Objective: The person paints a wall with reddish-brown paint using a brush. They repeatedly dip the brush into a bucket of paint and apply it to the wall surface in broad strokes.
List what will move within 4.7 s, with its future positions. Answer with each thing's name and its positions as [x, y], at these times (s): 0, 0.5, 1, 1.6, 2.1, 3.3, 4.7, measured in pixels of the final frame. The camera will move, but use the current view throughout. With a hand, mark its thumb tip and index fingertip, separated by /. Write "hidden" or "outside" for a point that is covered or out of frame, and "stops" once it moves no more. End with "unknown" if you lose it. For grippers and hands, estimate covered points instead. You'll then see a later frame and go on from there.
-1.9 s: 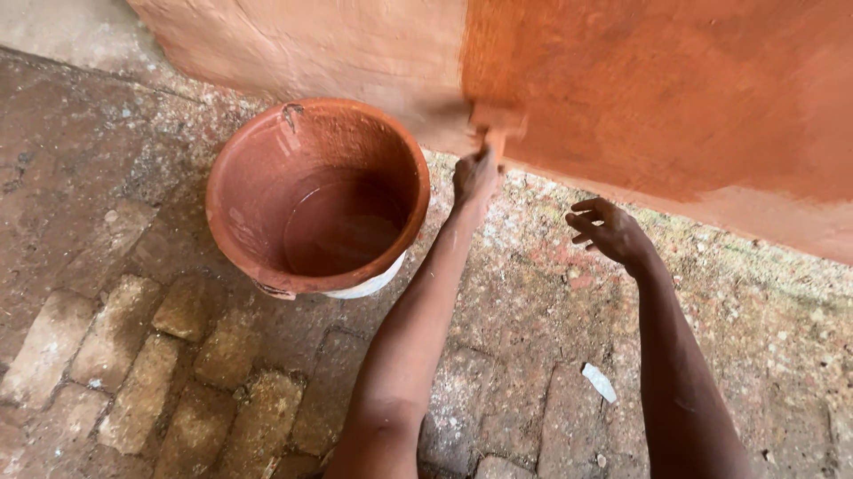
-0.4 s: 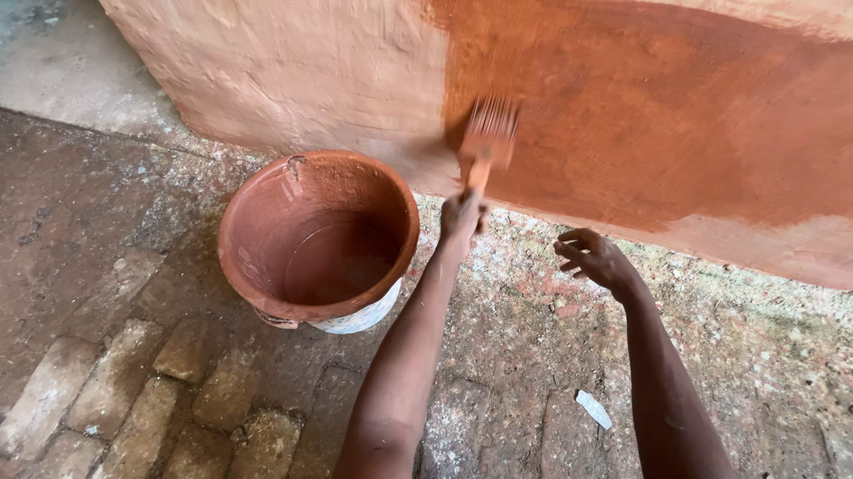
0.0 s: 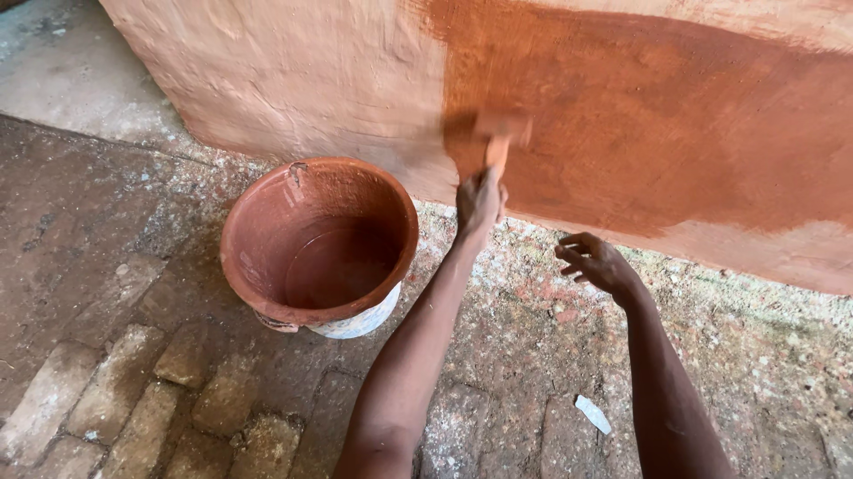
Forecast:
wide paint brush with paint-covered handle: [498, 144] [488, 162] [517, 104] [460, 174] [480, 72] [484, 83] [641, 151]
left hand: [491, 163]/[506, 174] [479, 187]/[488, 200] [499, 135]/[519, 155] [462, 176]/[478, 185] [475, 116]/[482, 117] [494, 141]/[471, 110] [608, 197]/[601, 164]
right hand: [560, 250]/[562, 246] [557, 251]/[558, 247] [555, 250]/[558, 246] [552, 253]/[555, 251] [537, 249]/[541, 245] [548, 242]/[548, 238] [611, 175]/[613, 168]

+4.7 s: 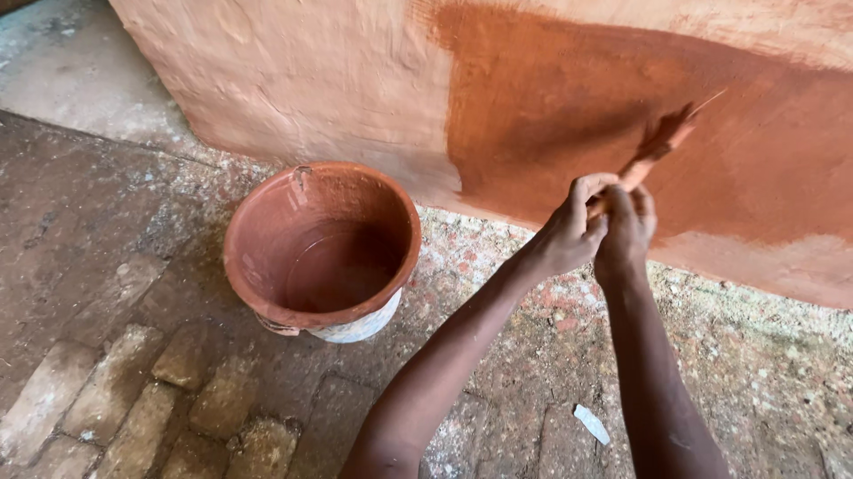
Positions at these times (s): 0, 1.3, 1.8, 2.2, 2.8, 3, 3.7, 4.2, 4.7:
wide paint brush with paint-covered handle: [644, 162] [615, 147] [482, 192] [412, 220] [394, 252] [399, 260] [465, 215] [546, 215] [469, 207]
left hand: [610, 207]/[603, 174] [479, 172]/[475, 160] [382, 195]/[374, 191] [334, 167]/[322, 149] [361, 202]/[351, 212] [375, 202]/[359, 206] [386, 161]/[379, 148] [420, 146]/[411, 129] [420, 97]/[399, 91]
right hand: [614, 185]/[615, 178] [586, 192]/[629, 156] [510, 226]/[512, 208] [443, 226]/[443, 205] [406, 238]/[419, 233] [407, 245]/[425, 240] [520, 169]/[514, 188] [620, 176]/[607, 193] [540, 191]/[530, 190]

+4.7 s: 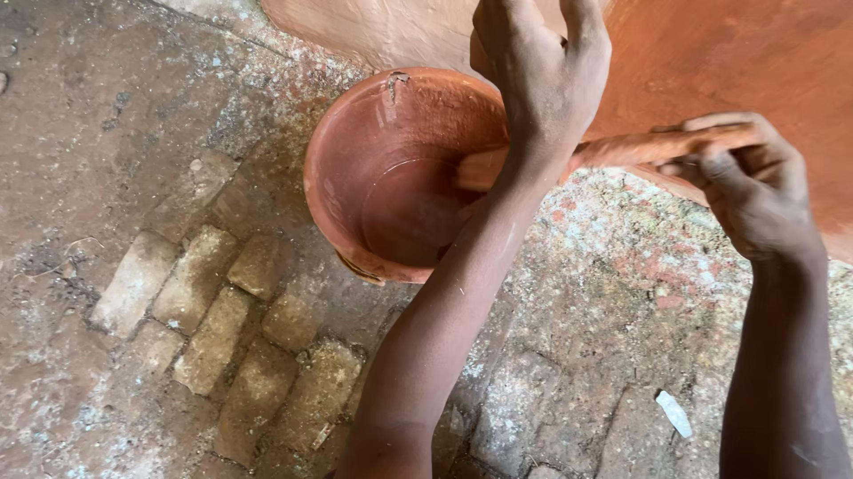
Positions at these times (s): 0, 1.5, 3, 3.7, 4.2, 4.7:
wide paint brush with paint-covered handle: [593, 153] [673, 188] outside outside outside outside
left hand: outside [693, 202]/[699, 222] outside [850, 300]/[818, 264] [764, 301]/[743, 264] [727, 305]/[717, 274]
right hand: [706, 147]/[690, 143] [681, 263]/[714, 226] outside outside outside outside

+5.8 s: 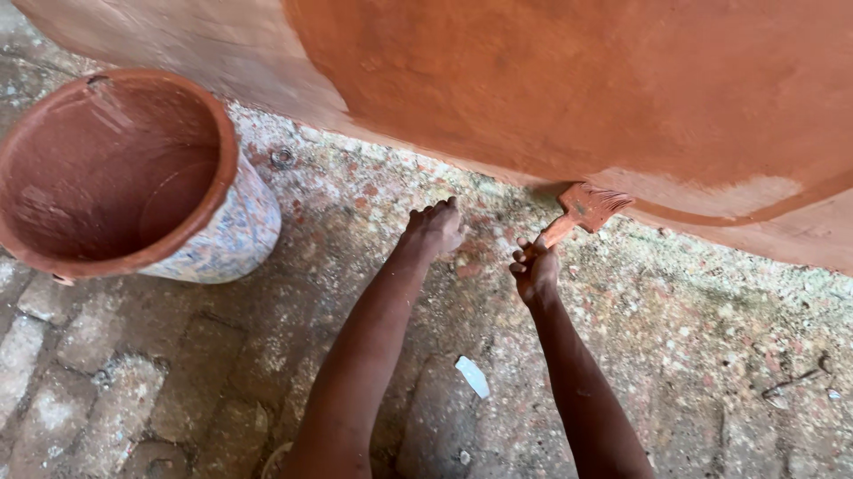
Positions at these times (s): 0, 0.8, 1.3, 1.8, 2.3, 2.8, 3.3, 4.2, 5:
wide paint brush with paint-covered handle: [570, 218] [484, 205] [663, 229] [722, 262] [576, 220] [691, 247] [737, 247] [690, 220] [661, 223]
left hand: [462, 228]/[448, 194] [418, 238]/[418, 222] [439, 233]/[435, 209] [465, 230]/[454, 219] [586, 257]/[590, 209] [530, 249]/[536, 223] [570, 250]/[569, 232] [571, 236]/[574, 210] [564, 225]/[567, 197]
right hand: [539, 226]/[542, 221] [472, 235]/[478, 231] [670, 254]/[673, 251] [714, 281]/[711, 278] [604, 258]/[608, 238] [676, 265]/[695, 263] [723, 271]/[744, 269] [697, 262]/[708, 247] [702, 266]/[702, 251]

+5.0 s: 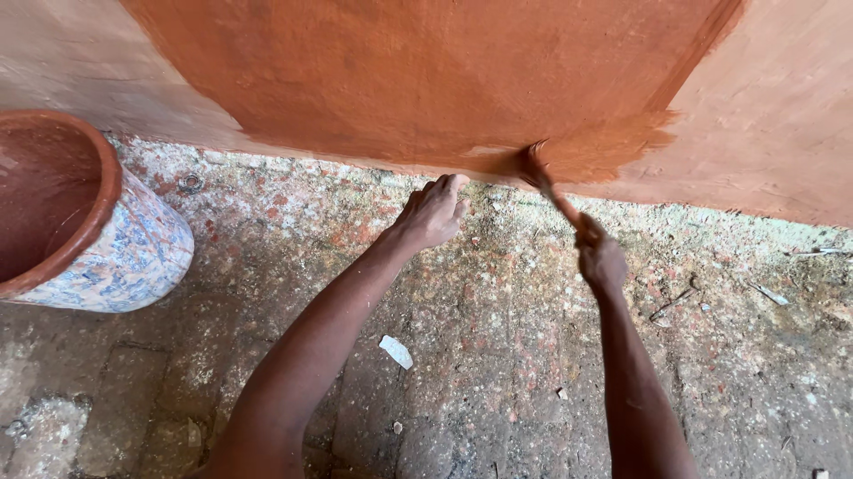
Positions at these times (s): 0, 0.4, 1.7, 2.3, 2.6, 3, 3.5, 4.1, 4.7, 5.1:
wide paint brush with paint-covered handle: [549, 189] [621, 157] [562, 193] [525, 185] [520, 195] [521, 192] [484, 205] [499, 204] [547, 199] [623, 171]
left hand: [465, 203]/[464, 179] [448, 193]/[447, 172] [425, 201]/[422, 188] [416, 197]/[413, 187] [407, 196]/[404, 192] [418, 185]/[413, 176] [379, 203]/[378, 194] [433, 165]/[436, 171] [417, 161]/[422, 170] [450, 162]/[457, 176]
right hand: [587, 219]/[587, 207] [622, 199]/[631, 190] [530, 211]/[558, 204] [519, 212]/[533, 202] [498, 207]/[515, 205] [513, 217]/[522, 208] [482, 231]/[491, 212] [483, 226]/[500, 216] [531, 220]/[545, 210] [603, 194]/[632, 189]

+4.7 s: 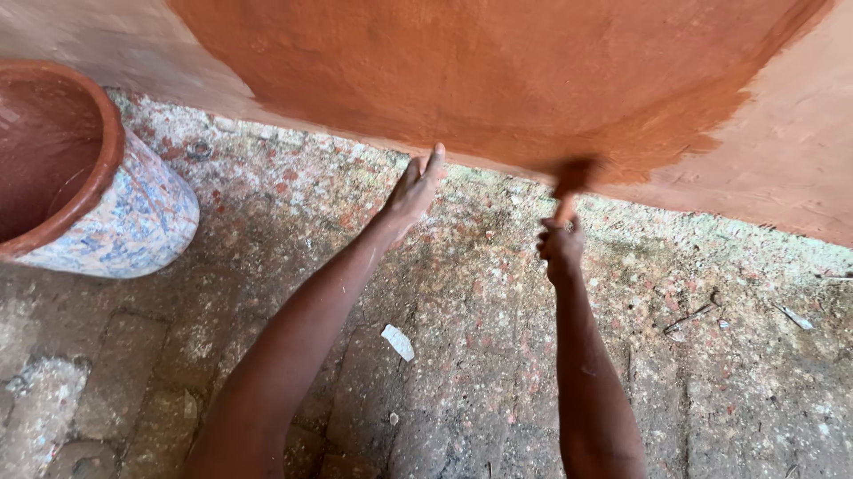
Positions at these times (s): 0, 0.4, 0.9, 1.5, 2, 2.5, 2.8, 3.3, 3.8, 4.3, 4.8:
wide paint brush with paint-covered handle: [568, 196] [652, 173] [626, 182] [615, 168] [778, 80] [584, 15] [663, 43] outside [579, 0] outside outside
left hand: [435, 146]/[439, 155] [470, 150]/[476, 164] [463, 141]/[458, 182] [472, 123]/[484, 151] [471, 95]/[486, 105] [459, 73]/[478, 83] [457, 70]/[475, 69] [450, 68]/[461, 52] [487, 80]/[488, 57] [506, 68]/[498, 39] [356, 25]/outside
right hand: [548, 216]/[564, 207] [628, 196]/[660, 193] [654, 215]/[650, 188] [616, 188]/[629, 183] [724, 121]/[758, 112] [580, 94]/[609, 65] [613, 87]/[656, 97] [539, 75]/[554, 40] [538, 65]/[580, 52] [532, 59]/[505, 30] [514, 44]/[479, 57]

